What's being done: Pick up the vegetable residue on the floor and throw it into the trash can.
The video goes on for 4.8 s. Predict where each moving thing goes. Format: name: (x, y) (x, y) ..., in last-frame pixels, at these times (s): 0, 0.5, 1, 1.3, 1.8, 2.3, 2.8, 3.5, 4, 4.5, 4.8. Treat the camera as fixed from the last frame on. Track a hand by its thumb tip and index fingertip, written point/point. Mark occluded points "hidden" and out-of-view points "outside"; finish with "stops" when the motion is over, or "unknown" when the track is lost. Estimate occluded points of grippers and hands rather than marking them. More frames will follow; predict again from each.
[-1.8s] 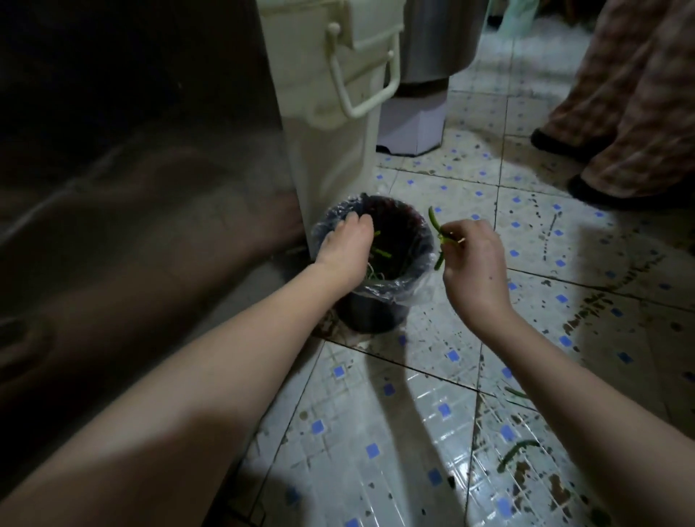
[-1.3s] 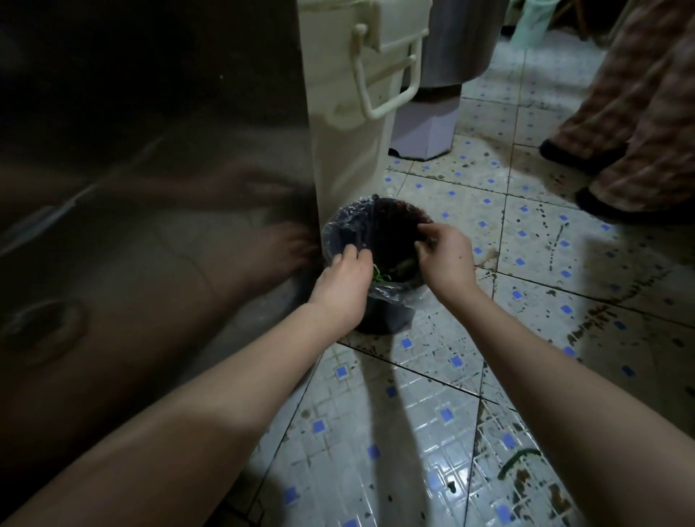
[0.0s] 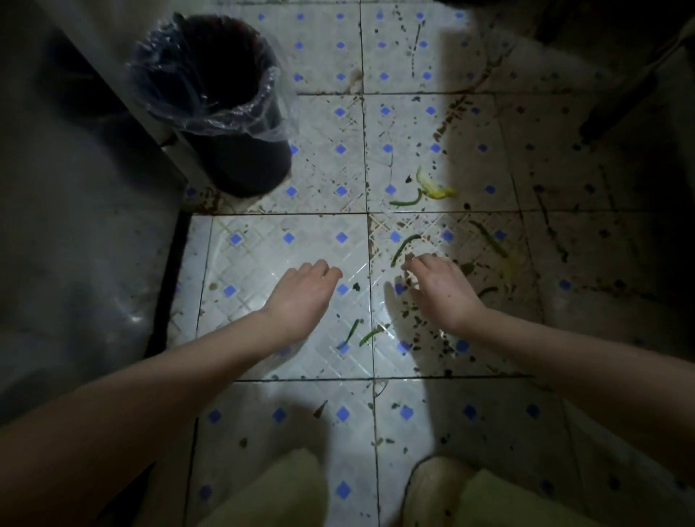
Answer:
short green pepper strip: (352, 331) (352, 331) (349, 336) (354, 336) (356, 337) (391, 297) hidden hidden hidden hidden hidden
arched green pepper strip: (403, 247) (403, 247) (403, 247) (403, 247) (403, 247) (403, 247) (403, 247) (415, 243) (423, 249) (429, 253) (428, 252)
curled dark green pepper strips: (488, 291) (488, 291) (488, 291) (488, 291) (488, 291) (488, 291) (488, 291) (488, 291) (474, 294) stops
left hand: (320, 290)/(337, 268) (313, 379)/(316, 365) (318, 344)/(322, 327) (302, 345)/(305, 334) (326, 305)/(330, 291) (348, 280)/(355, 273) (364, 272)/(370, 268) (390, 247)/(399, 248) (395, 246)/(415, 232) (402, 251)/(423, 235) (403, 251)/(422, 236)
right hand: (414, 283)/(401, 264) (377, 330)/(349, 307) (386, 334)/(342, 317) (380, 334)/(353, 328) (383, 333)/(356, 322) (408, 318)/(390, 298) (451, 287)/(445, 289) (476, 303)/(468, 289) (476, 305)/(471, 293) (475, 311)/(477, 306) (481, 305)/(486, 304)

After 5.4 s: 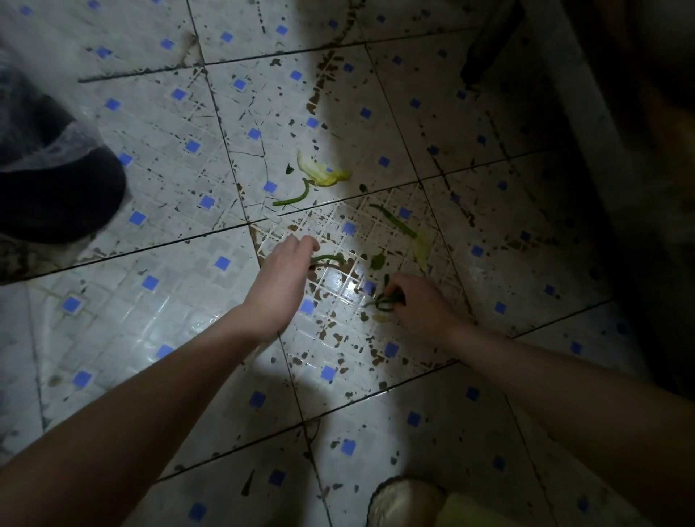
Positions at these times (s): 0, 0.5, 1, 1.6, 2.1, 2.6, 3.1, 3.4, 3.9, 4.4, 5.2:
arched green pepper strip: (325, 259) (320, 260) (314, 265) (296, 279) (361, 262) (398, 267) (414, 236) (410, 244) (334, 226) (198, 187) outside
curled dark green pepper strips: (384, 299) (383, 300) (376, 309) (372, 314) (427, 280) (459, 286) (466, 267) (458, 271) (411, 251) (295, 202) outside
left hand: (294, 266)/(313, 243) (289, 267)/(309, 243) (280, 272)/(300, 246) (265, 284)/(279, 267) (330, 263)/(344, 256) (380, 260)/(382, 258) (394, 228)/(404, 205) (385, 232)/(397, 211) (300, 230)/(313, 213) (165, 199)/(169, 190) outside
right hand: (400, 304)/(390, 301) (369, 325)/(384, 293) (377, 316)/(385, 316) (393, 312)/(380, 304) (425, 282)/(424, 279) (453, 291)/(453, 286) (457, 276)/(461, 276) (451, 275)/(452, 275) (413, 258)/(413, 252) (325, 203)/(316, 203) outside

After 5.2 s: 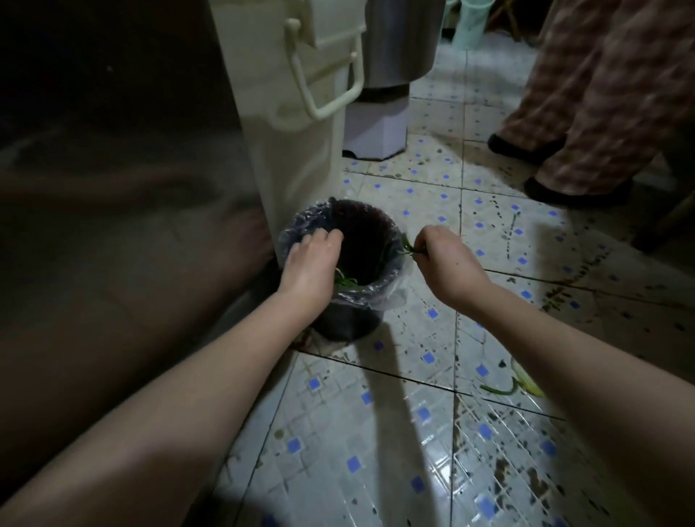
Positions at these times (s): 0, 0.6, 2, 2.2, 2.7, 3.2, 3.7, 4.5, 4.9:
yellow-green cabbage leaf: (527, 381) (527, 381) (527, 381) (527, 381) (527, 381) (527, 381) (527, 381) (530, 389) (517, 392)
thin pale cabbage scrap: outside outside outside outside (616, 501) (593, 421) (566, 407) (566, 414) (569, 417)
left hand: (321, 258)/(336, 234) (340, 293)/(349, 268) (520, 416)/(539, 402) (516, 425)/(535, 413) (507, 413)/(520, 402) (496, 385)/(517, 365) (507, 384)/(533, 361) (490, 379)/(513, 364) (481, 377)/(500, 376)
right hand: (417, 249)/(419, 250) (406, 259)/(400, 249) outside/(662, 478) outside/(642, 491) (619, 519)/(595, 497) (597, 433)/(580, 419) (569, 422)/(560, 407) (575, 437)/(567, 421) (574, 434)/(567, 423)

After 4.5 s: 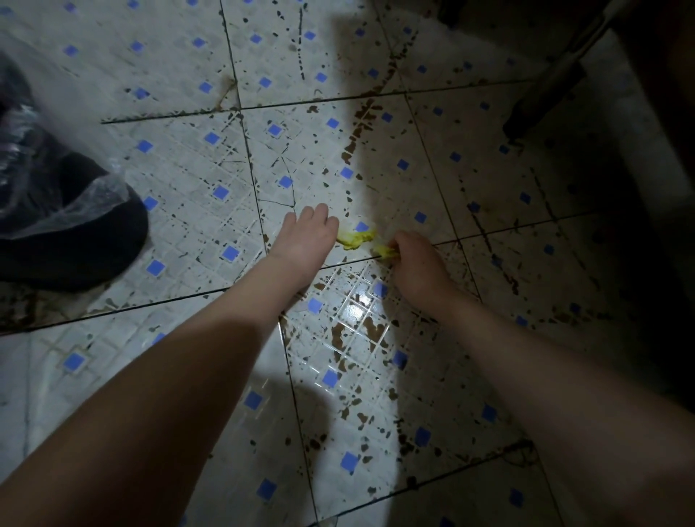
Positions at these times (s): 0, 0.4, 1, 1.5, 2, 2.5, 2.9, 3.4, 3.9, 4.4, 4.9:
yellow-green cabbage leaf: (354, 237) (340, 248) (288, 242) (192, 247) outside outside hidden hidden hidden hidden hidden
thin pale cabbage scrap: (383, 251) (384, 254) (355, 232) (329, 225) (170, 223) (104, 209) outside outside hidden hidden hidden
left hand: (309, 246)/(329, 217) (294, 249)/(316, 239) (260, 255)/(276, 222) (140, 239)/(173, 230) outside outside outside outside outside outside outside
right hand: (401, 266)/(393, 254) (399, 266)/(391, 257) (378, 235)/(361, 232) (358, 220)/(338, 217) (237, 215)/(197, 215) (170, 205)/(133, 202) (65, 132)/(23, 128) outside (118, 133)/(51, 106) outside outside

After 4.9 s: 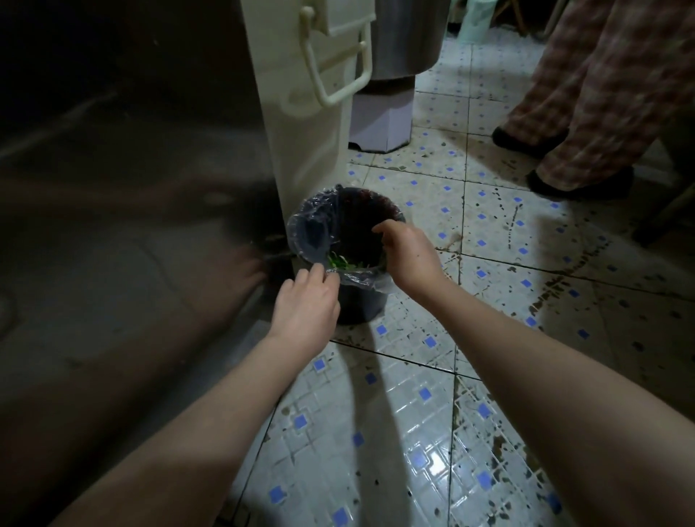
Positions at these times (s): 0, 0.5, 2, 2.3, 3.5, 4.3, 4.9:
left hand: (333, 289)/(333, 276) (370, 288)/(367, 276) unknown
right hand: (394, 246)/(375, 224) (430, 263)/(411, 251) unknown

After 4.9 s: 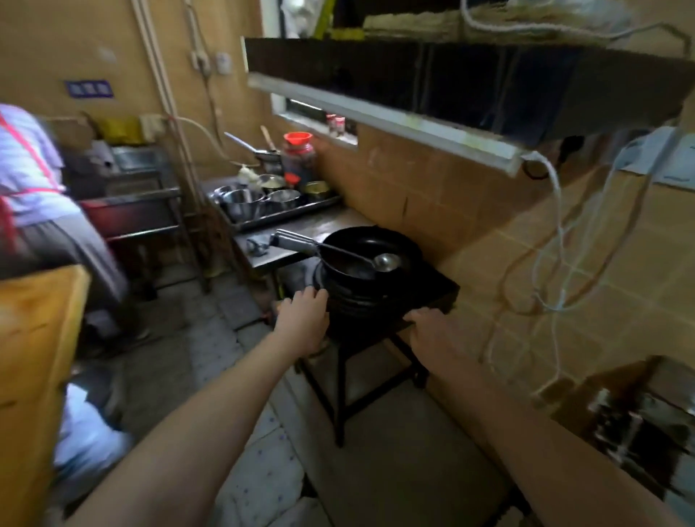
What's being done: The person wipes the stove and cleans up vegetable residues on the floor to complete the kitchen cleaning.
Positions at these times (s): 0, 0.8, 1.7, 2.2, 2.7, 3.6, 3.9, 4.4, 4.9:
crumpled gray rag: (257, 247) (257, 247) (257, 247) (257, 247) (257, 241) (218, 245) (180, 220) (151, 192) (146, 187)
left hand: (326, 311)/(321, 299) (152, 276)/(151, 265) (160, 238)/(161, 233) (167, 238)/(168, 236) (175, 227)/(179, 225) (152, 218)/(155, 218) (121, 211)/(124, 210) (107, 185)/(107, 183) (110, 176)/(110, 175)
right hand: (415, 325)/(402, 315) (240, 279)/(237, 274) (231, 249)/(227, 246) (228, 240)/(227, 237) (243, 238)/(245, 235) (210, 235)/(210, 232) (174, 214)/(172, 210) (149, 184)/(146, 181) (145, 178)/(142, 176)

